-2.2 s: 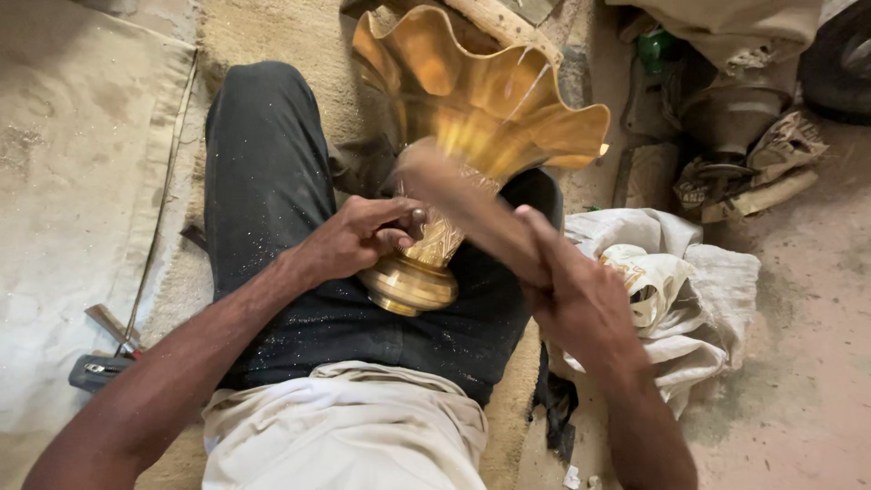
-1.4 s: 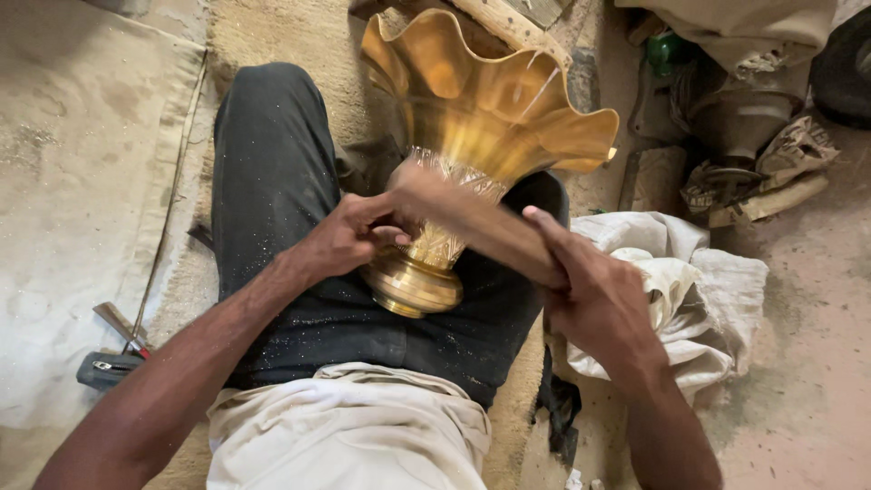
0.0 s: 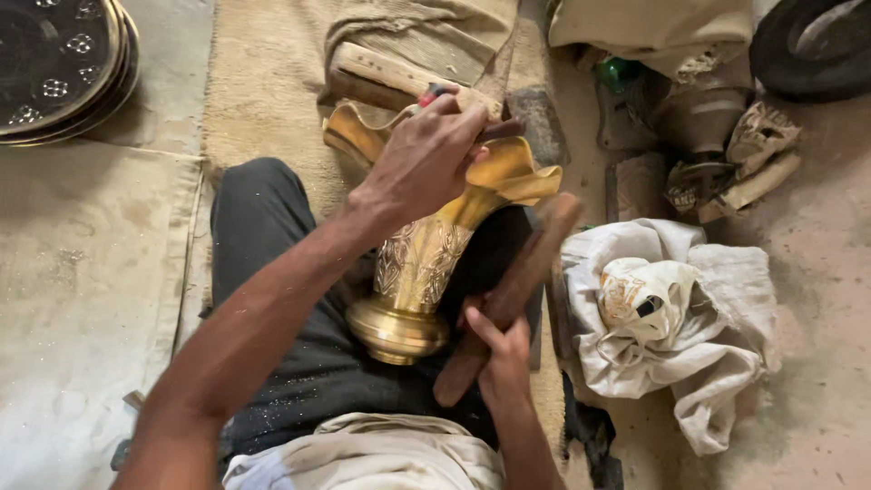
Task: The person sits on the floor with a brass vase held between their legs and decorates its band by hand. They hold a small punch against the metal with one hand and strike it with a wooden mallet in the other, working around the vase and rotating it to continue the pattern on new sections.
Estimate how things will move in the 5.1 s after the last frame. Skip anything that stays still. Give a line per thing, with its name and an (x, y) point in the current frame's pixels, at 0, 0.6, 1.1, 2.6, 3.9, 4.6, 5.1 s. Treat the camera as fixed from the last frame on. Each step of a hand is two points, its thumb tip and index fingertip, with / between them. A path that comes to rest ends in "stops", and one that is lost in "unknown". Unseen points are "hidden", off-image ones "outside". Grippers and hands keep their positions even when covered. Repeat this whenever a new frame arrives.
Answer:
wooden mallet stick: (508, 299) (674, 392) (653, 283) (491, 312) (487, 286) (468, 289) (466, 266)
small metal punch: (495, 132) (437, 144) (348, 133) (416, 297) (416, 285) (404, 291) (403, 280)
left hand: (479, 143)/(475, 128) (446, 169)/(442, 135) (388, 162)/(371, 136) (408, 309)/(427, 284) (406, 301)/(420, 270) (407, 305)/(416, 275) (405, 300)/(409, 277)
right hand: (471, 309)/(484, 290) outside/(581, 381) (573, 325)/(632, 304) (524, 351)/(527, 306) (518, 344)/(506, 277) (523, 331)/(494, 266) (512, 317)/(485, 250)

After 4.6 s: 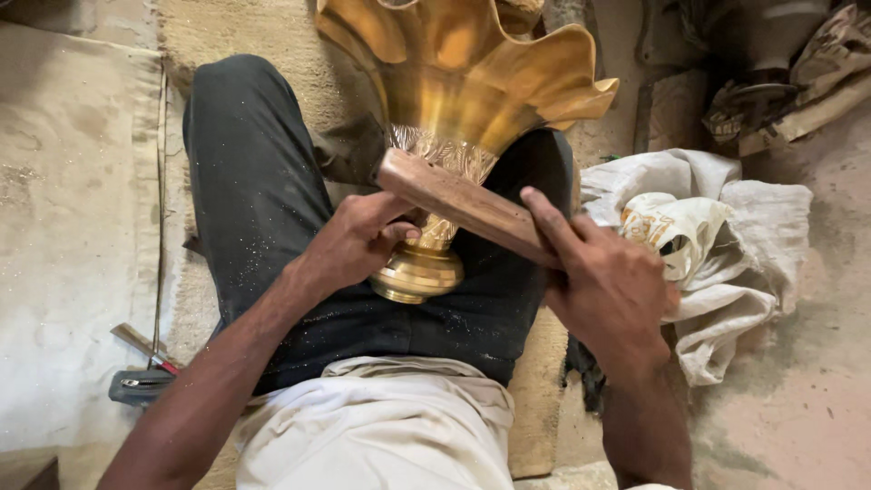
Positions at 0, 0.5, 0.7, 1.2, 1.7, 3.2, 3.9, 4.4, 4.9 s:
wooden mallet stick: (487, 218) (489, 191) (483, 194) (483, 204) (474, 199) (522, 244) (563, 224) (527, 242) (537, 238)
small metal punch: (415, 218) (413, 206) (411, 205) (394, 210) (382, 211) outside (423, 184) (457, 209) (450, 215)
left hand: (417, 233)/(428, 200) (415, 229)/(420, 202) (412, 228)/(416, 197) (406, 224)/(409, 199) (399, 223)/(403, 208) outside (423, 213)/(426, 198) (437, 227)/(475, 195) (431, 232)/(462, 206)
right hand: (544, 265)/(520, 191) (537, 250)/(515, 172) (531, 249)/(508, 170) (543, 240)/(512, 175) (548, 236)/(517, 166) (478, 264)/(489, 236) (521, 275)/(557, 239) (520, 287)/(551, 248) (555, 296)/(565, 239)

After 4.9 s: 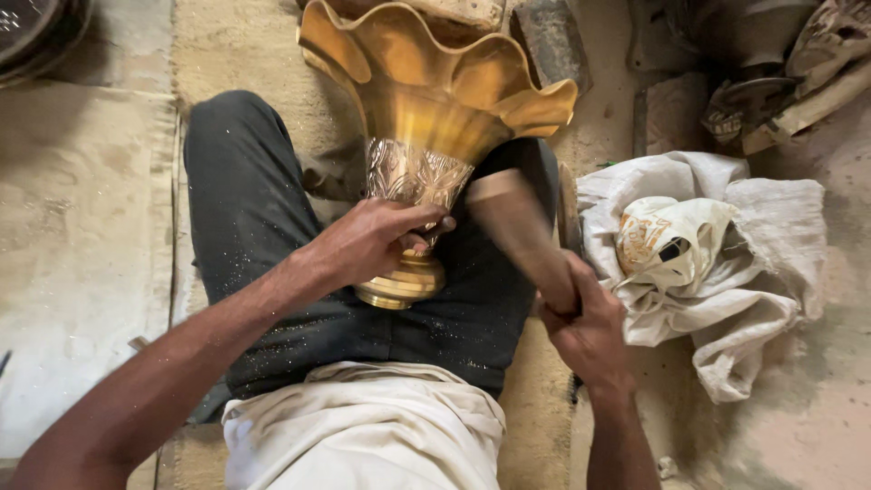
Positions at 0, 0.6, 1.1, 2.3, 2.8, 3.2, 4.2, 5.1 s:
wooden mallet stick: (528, 248) (528, 259) (566, 239) (485, 226) (461, 205) (462, 196) (449, 199) (550, 189)
small metal punch: (438, 229) (435, 226) (433, 224) (416, 224) (413, 215) (405, 213) (380, 217) (308, 16)
left hand: (421, 246)/(449, 219) (396, 239)/(446, 206) (396, 240)/(442, 212) (419, 238)/(427, 222) (411, 236)/(427, 203) (407, 234)/(423, 203) (394, 224)/(408, 214) outside
right hand: (551, 306)/(555, 248) (552, 296)/(569, 254) (543, 288)/(564, 247) (537, 272)/(518, 202) (518, 256)/(496, 181) (514, 250)/(489, 176) (524, 238)/(483, 172) (503, 262)/(525, 210)

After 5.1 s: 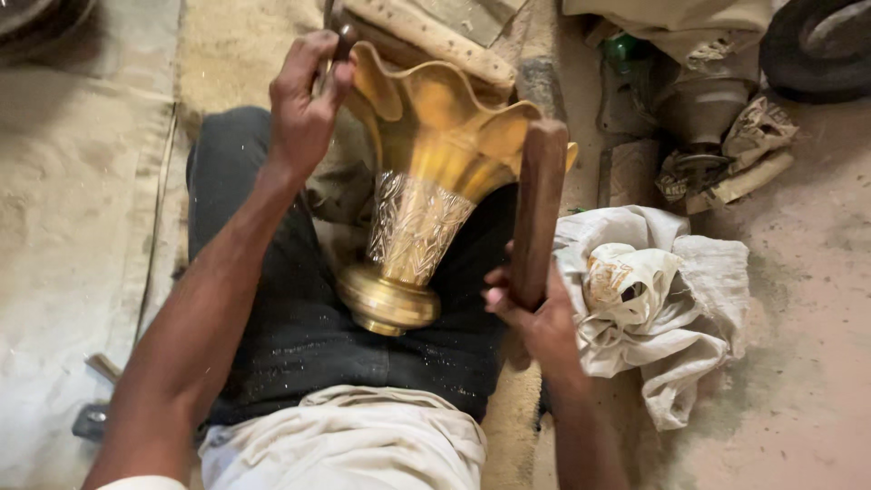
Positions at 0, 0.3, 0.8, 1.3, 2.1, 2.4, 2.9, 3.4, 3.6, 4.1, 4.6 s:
wooden mallet stick: (535, 231) (497, 290) (488, 298) (521, 263) (488, 264) (476, 271) (510, 262) (466, 263) (467, 262) (489, 249) (460, 249)
small metal punch: (339, 52) (342, 34) (514, 108) (408, 243) (428, 258) (421, 260) (427, 257) (413, 258) (410, 257) (412, 250) (399, 253)
left hand: (359, 31)/(361, 27) (371, 10)/(379, 1) (492, 119)/(508, 100) (405, 264)/(420, 241) (414, 274)/(433, 246) (405, 276)/(434, 238) (392, 274)/(432, 241) (391, 270)/(428, 236) (409, 269)/(422, 241) (403, 269)/(415, 234) (405, 268)/(416, 237)
right hand: (489, 295)/(510, 247) (461, 319)/(474, 277) (458, 313)/(470, 278) (493, 318)/(534, 279) (504, 323)/(516, 274) (505, 322)/(517, 273) (506, 317)/(524, 268) (507, 312)/(504, 259) (513, 303)/(505, 251) (513, 305)/(503, 239) (518, 302)/(499, 230)

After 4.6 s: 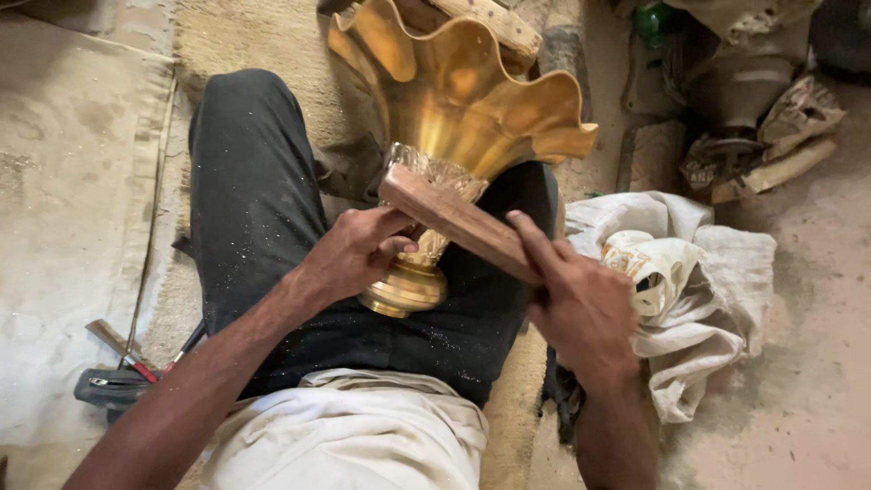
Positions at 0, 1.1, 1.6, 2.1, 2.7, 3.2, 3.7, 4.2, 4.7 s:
wooden mallet stick: (472, 230) (462, 213) (448, 181) (465, 204) (434, 175) (465, 198) (575, 177) (562, 242) (534, 241)
small metal punch: (408, 231) (384, 223) (388, 211) (372, 218) (377, 206) (365, 214) outside (548, 75) (448, 234)
left hand: (414, 248)/(426, 215) (408, 236)/(403, 218) (400, 235)/(402, 207) (397, 234)/(391, 219) (390, 227)/(387, 197) (388, 228)/(385, 202) (373, 19)/outside (534, 97)/(536, 70) (439, 253)/(461, 222)
right hand: (530, 288)/(515, 212) (524, 256)/(496, 183) (510, 244)/(478, 173) (532, 225)/(485, 160) (510, 226)/(465, 155) (527, 216)/(494, 174) (521, 244)/(544, 208) (514, 280)/(536, 249) (516, 288)/(550, 250)

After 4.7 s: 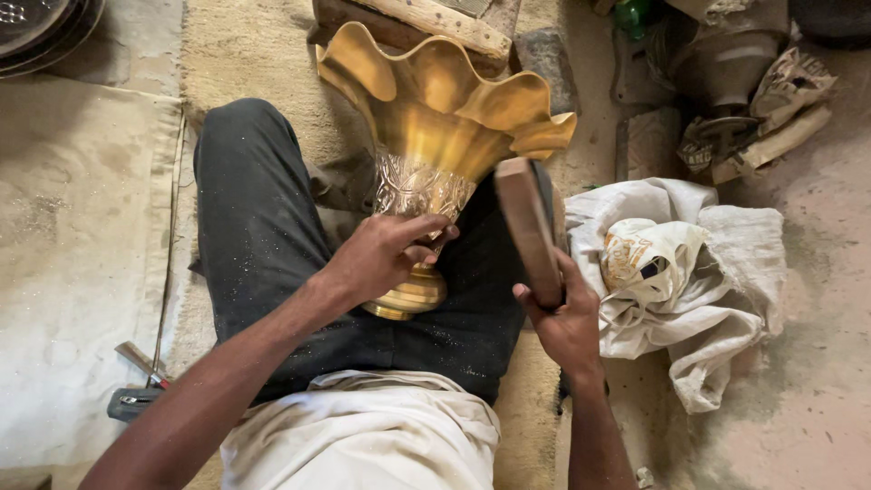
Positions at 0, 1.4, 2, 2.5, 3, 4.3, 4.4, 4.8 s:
brass vase with fluted rim: (429, 165) (429, 165) (429, 165) (429, 165) (429, 165) (480, 143) (524, 133) (489, 188)
wooden mallet stick: (531, 238) (520, 230) (493, 250) (553, 281) (572, 272) stops
small metal punch: (442, 238) (427, 240) (419, 241) (283, 186) (297, 140) outside outside (279, 182)
left hand: (436, 257)/(454, 226) (420, 261)/(434, 227) (413, 258)/(423, 231) (302, 205)/(285, 166) (323, 159)/(319, 131) outside outside (328, 211)/(297, 219)
right hand: (517, 286)/(547, 246) (510, 289)/(524, 243) (518, 296)/(518, 242) (536, 292)/(536, 293) (525, 319)/(545, 290) (586, 359)/(670, 325) (709, 357)/(828, 344) (689, 48)/outside

